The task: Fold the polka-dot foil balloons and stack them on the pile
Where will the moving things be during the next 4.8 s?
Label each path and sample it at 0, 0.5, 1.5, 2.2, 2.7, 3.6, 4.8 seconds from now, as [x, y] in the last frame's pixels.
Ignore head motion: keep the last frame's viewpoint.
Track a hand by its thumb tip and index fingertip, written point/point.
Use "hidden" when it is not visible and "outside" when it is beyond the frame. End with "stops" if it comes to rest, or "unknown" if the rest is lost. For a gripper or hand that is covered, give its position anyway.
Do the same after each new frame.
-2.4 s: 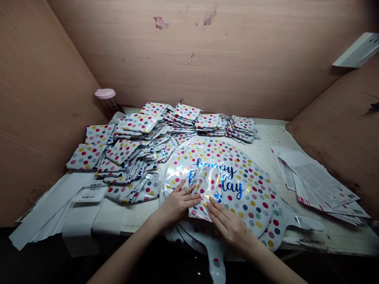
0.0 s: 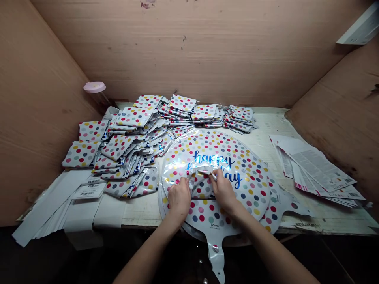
polka-dot foil birthday balloon: [201, 185] [203, 179] [200, 178] [200, 180] [215, 198] [211, 198] [192, 192]
left hand: [186, 181]/[186, 185] [187, 178]/[186, 181] [190, 184]/[185, 179] [197, 198]/[202, 176] [198, 177]/[204, 181] [201, 180]/[201, 178] [192, 191]/[185, 175]
right hand: [211, 176]/[210, 177] [213, 179]/[226, 165] [213, 185]/[214, 191] [203, 199]/[196, 174] [221, 180]/[227, 189] [227, 181]/[229, 185] [188, 196]/[186, 177]

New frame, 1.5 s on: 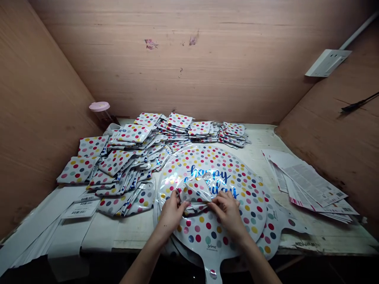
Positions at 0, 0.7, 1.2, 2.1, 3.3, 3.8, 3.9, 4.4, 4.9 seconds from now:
polka-dot foil birthday balloon: [197, 195] [196, 196] [210, 215] [207, 216] [189, 210] [68, 151] [75, 148] [90, 145] [94, 143]
polka-dot foil birthday balloon: [214, 183] [214, 183] [214, 183] [214, 183] [214, 183] [214, 183] [214, 183] [214, 183] [210, 189]
left hand: [187, 201]/[182, 196] [194, 217]/[199, 192] [194, 194]/[200, 198] [197, 196]/[197, 195] [189, 208]/[182, 191] [49, 152]/[55, 146] [69, 146]/[73, 144] [93, 137]/[90, 136] [209, 258]/[212, 235]
right hand: [210, 202]/[211, 208] [200, 217]/[193, 190] [216, 197]/[223, 205] [222, 197]/[224, 201] [185, 215]/[183, 194] unknown

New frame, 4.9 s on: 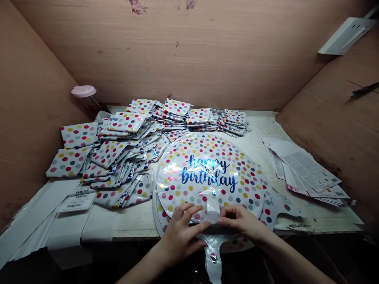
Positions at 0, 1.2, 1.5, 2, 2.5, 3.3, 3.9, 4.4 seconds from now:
polka-dot foil birthday balloon: [209, 178] [203, 155] [205, 156] [209, 147] [205, 195] [203, 178] [210, 207] [202, 178]
left hand: [208, 243]/[211, 223] [166, 162]/[159, 147] [193, 187]/[196, 168] [166, 152]/[177, 148] [152, 213]/[159, 209] [216, 206]/[215, 181] [207, 212]/[219, 208] [187, 189]/[187, 181]
right hand: [219, 221]/[226, 225] [242, 158]/[243, 163] [241, 159]/[243, 155] [259, 158]/[249, 156] [264, 219]/[257, 218] [245, 173]/[246, 176] [227, 219]/[212, 210] unknown

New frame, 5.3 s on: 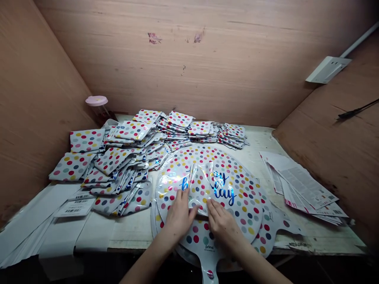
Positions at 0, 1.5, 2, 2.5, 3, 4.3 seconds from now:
polka-dot foil birthday balloon: [201, 189] [192, 194] [80, 160] [78, 152] [80, 155] [80, 155]
polka-dot foil birthday balloon: [214, 193] [214, 193] [214, 193] [211, 192] [208, 191] [209, 144]
left hand: [194, 208]/[189, 189] [164, 195]/[165, 193] [87, 157]/[76, 152] [89, 156]/[78, 146] [207, 269]/[210, 229] [166, 146]/[174, 142]

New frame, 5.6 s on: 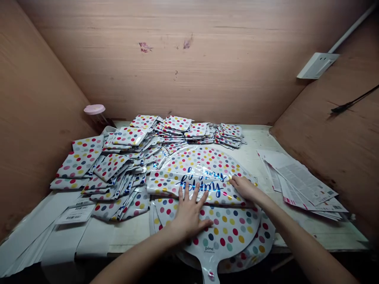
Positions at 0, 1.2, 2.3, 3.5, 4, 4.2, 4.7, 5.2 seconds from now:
polka-dot foil birthday balloon: [200, 188] [200, 191] [198, 203] [196, 209] [70, 161] [78, 164] [74, 161] [77, 164]
polka-dot foil birthday balloon: [208, 205] [208, 205] [208, 205] [208, 205] [208, 205] [208, 205] [205, 192] [206, 188]
left hand: [213, 224]/[210, 194] [182, 205]/[182, 195] [188, 229]/[195, 212] [194, 205]/[190, 200] [69, 164]/[57, 156] [94, 164]/[87, 158] [94, 156]/[79, 146] [201, 271]/[205, 247]
right hand: [231, 181]/[231, 184] [209, 193]/[208, 203] [209, 237]/[197, 226] [199, 206]/[196, 190] unknown

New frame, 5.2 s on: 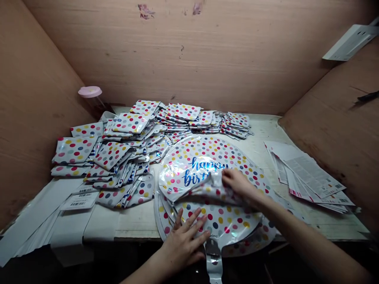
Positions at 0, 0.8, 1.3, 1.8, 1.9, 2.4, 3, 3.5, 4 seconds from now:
polka-dot foil birthday balloon: [210, 177] [208, 158] [207, 147] [206, 188] [204, 196] [208, 188] [206, 182] [210, 208] [205, 174]
left hand: [206, 254]/[209, 233] [188, 171]/[187, 158] [165, 141]/[172, 140] [146, 202]/[166, 203] [150, 214]/[165, 215] [158, 179]/[158, 181] [219, 206]/[216, 181] [208, 211]/[217, 209] [189, 188]/[184, 174]
right hand: [219, 177]/[220, 181] [243, 178]/[230, 166] [255, 160]/[248, 160] [260, 219]/[245, 213] [258, 227]/[247, 223] [254, 181]/[253, 184] [244, 187]/[242, 179] [231, 218]/[216, 211] unknown

